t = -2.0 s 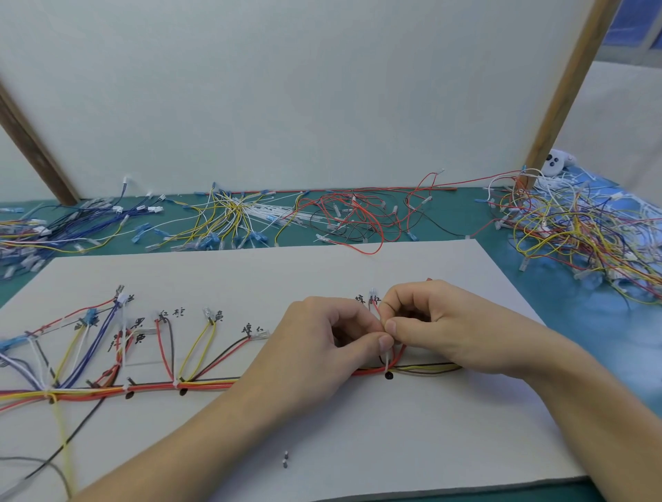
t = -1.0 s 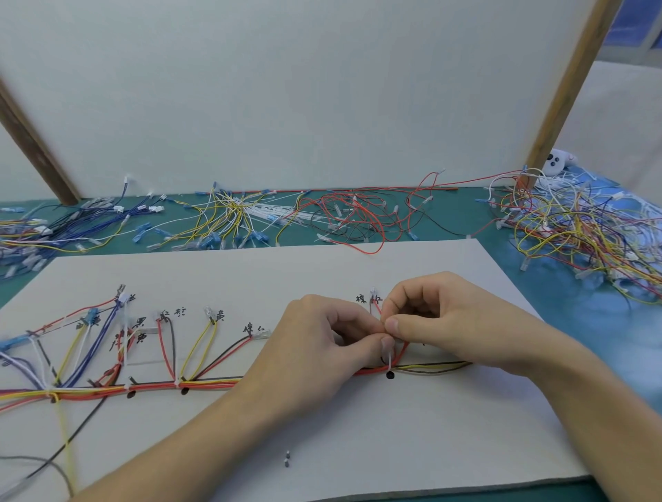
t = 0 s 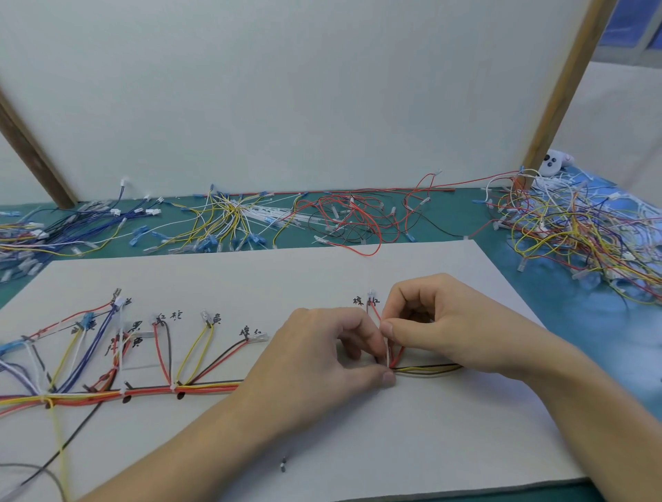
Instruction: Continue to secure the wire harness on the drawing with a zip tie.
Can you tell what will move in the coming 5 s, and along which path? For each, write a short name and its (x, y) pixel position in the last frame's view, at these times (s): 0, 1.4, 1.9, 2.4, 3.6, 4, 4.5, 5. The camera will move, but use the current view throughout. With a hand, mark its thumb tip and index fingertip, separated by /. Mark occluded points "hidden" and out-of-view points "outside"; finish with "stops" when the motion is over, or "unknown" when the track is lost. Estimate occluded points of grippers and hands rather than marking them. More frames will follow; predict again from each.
left hand: (393, 376)/(381, 351) (384, 341)/(383, 347) stops

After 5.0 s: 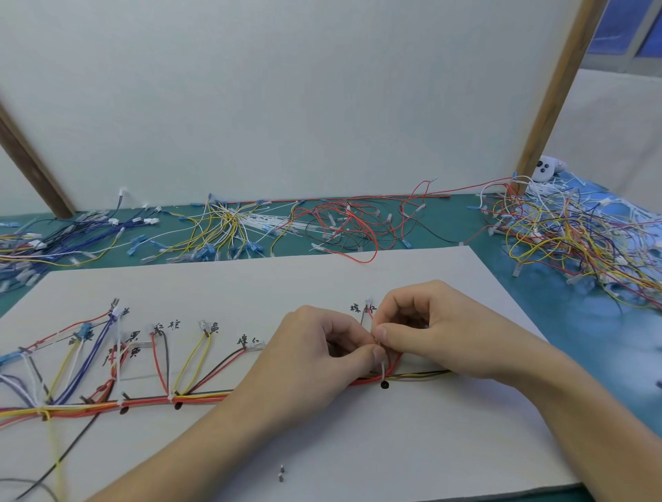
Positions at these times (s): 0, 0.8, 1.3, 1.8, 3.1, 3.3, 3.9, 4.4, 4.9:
left hand: (379, 348)/(381, 359) (383, 351)/(385, 365) (383, 350)/(386, 363) (384, 352)/(384, 365) (387, 352)/(387, 362) (386, 350)/(388, 361) (388, 354)/(385, 366) (389, 358)/(380, 368) (386, 360)/(382, 367)
right hand: (377, 329)/(374, 337) (376, 331)/(373, 336) (380, 335)/(386, 343) (377, 335)/(376, 342) (377, 336)/(381, 343) (379, 339)/(380, 347) (376, 334)/(382, 342) (377, 339)/(384, 350) (376, 333)/(381, 344)

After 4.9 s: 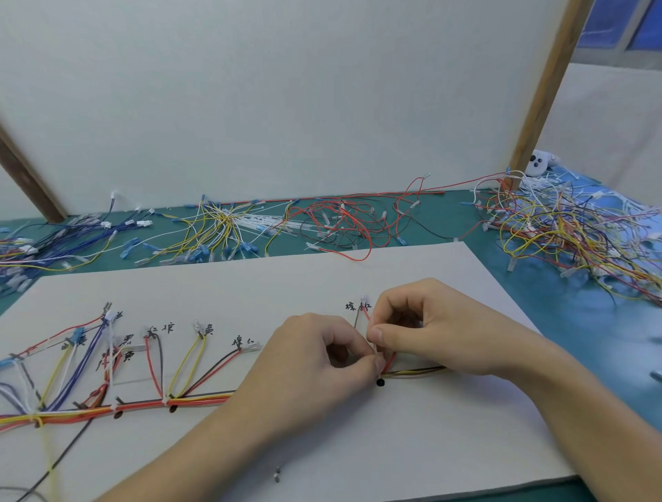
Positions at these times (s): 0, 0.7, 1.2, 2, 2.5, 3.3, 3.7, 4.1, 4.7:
left hand: (381, 358)/(377, 365) (382, 357)/(377, 364) (382, 360)/(373, 367) (381, 366)/(377, 374) (381, 368)/(379, 373) (382, 372)/(371, 382) (380, 372)/(375, 371) (384, 373)/(375, 371) (382, 374)/(370, 375)

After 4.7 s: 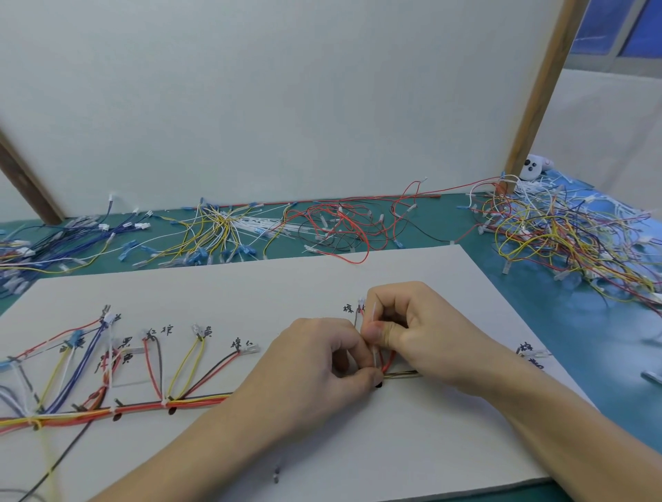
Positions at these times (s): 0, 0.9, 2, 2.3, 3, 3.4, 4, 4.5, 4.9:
white zip tie: (374, 355) hidden hidden hidden hidden hidden hidden hidden (373, 314)
right hand: (366, 327)/(372, 339) (498, 317)/(488, 312) (527, 319)/(512, 320) (496, 296)/(489, 311) (418, 276)/(409, 280) (395, 285)/(396, 281) (414, 330)/(397, 339) (402, 329)/(416, 344) (364, 302)/(347, 301)

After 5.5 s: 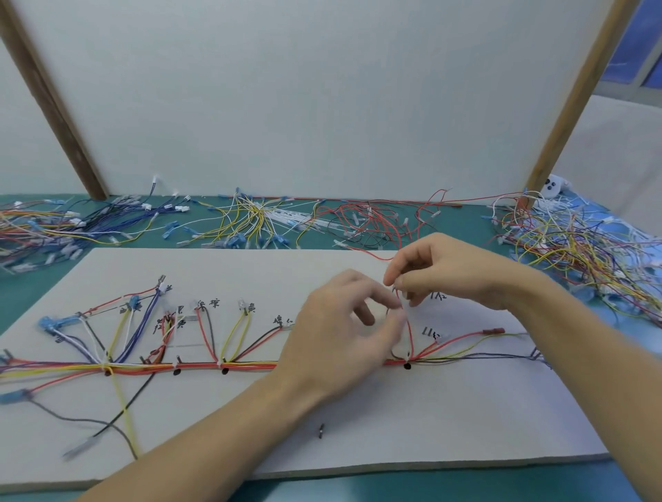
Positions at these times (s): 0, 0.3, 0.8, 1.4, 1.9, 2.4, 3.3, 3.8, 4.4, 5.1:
white zip tie: (403, 314) (404, 318) hidden hidden (407, 338) stops
multicolored wire harness: (223, 365) (225, 364) (226, 364) (224, 360) (223, 364) (230, 365) stops
left hand: (400, 313)/(398, 310) (335, 238)/(338, 228) (312, 357)/(301, 351) (306, 343)/(304, 342) (210, 257)/(215, 258) (237, 368)/(241, 346) (236, 363)/(234, 364) (232, 362)/(236, 364) (231, 368)/(228, 359) (223, 366)/(229, 362)
right hand: (396, 286)/(388, 287) (395, 285)/(382, 283) (324, 347)/(331, 338) (326, 326)/(315, 336) (321, 298)/(313, 313) (281, 329)/(279, 325) (291, 314)/(273, 327) (273, 312)/(264, 322) (239, 295)/(237, 295) (233, 288)/(237, 301)

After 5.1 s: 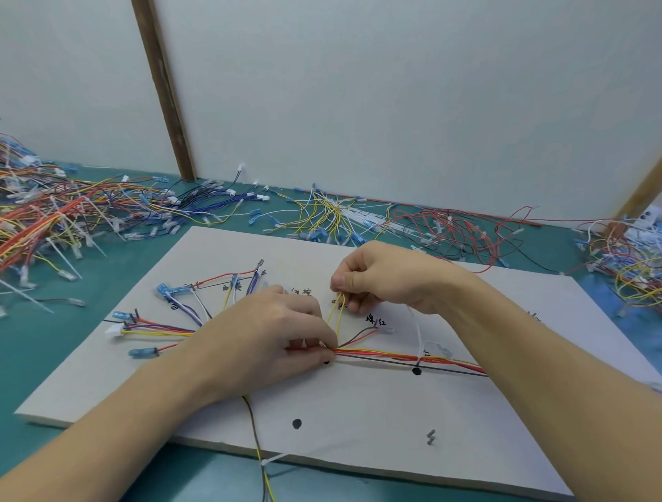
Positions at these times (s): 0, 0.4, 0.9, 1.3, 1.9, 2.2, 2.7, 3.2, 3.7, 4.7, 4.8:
left hand: (330, 356)/(335, 353) (332, 350)/(334, 333) (256, 294)/(269, 300) (266, 304)/(265, 311) (257, 282)/(262, 287) (272, 285)/(271, 277) (263, 288)/(284, 277) (262, 285)/(275, 263) (221, 255)/(241, 247) (238, 272)/(244, 262) (241, 271)/(244, 263)
right hand: (330, 281)/(335, 294) (312, 277)/(328, 298) (297, 287)/(281, 282) (279, 281)/(279, 275) (271, 284)/(279, 290) (282, 299)/(284, 304) (277, 292)/(272, 290) (265, 291)/(274, 289) (271, 284)/(263, 266) (244, 267)/(247, 273) (245, 267)/(250, 272)

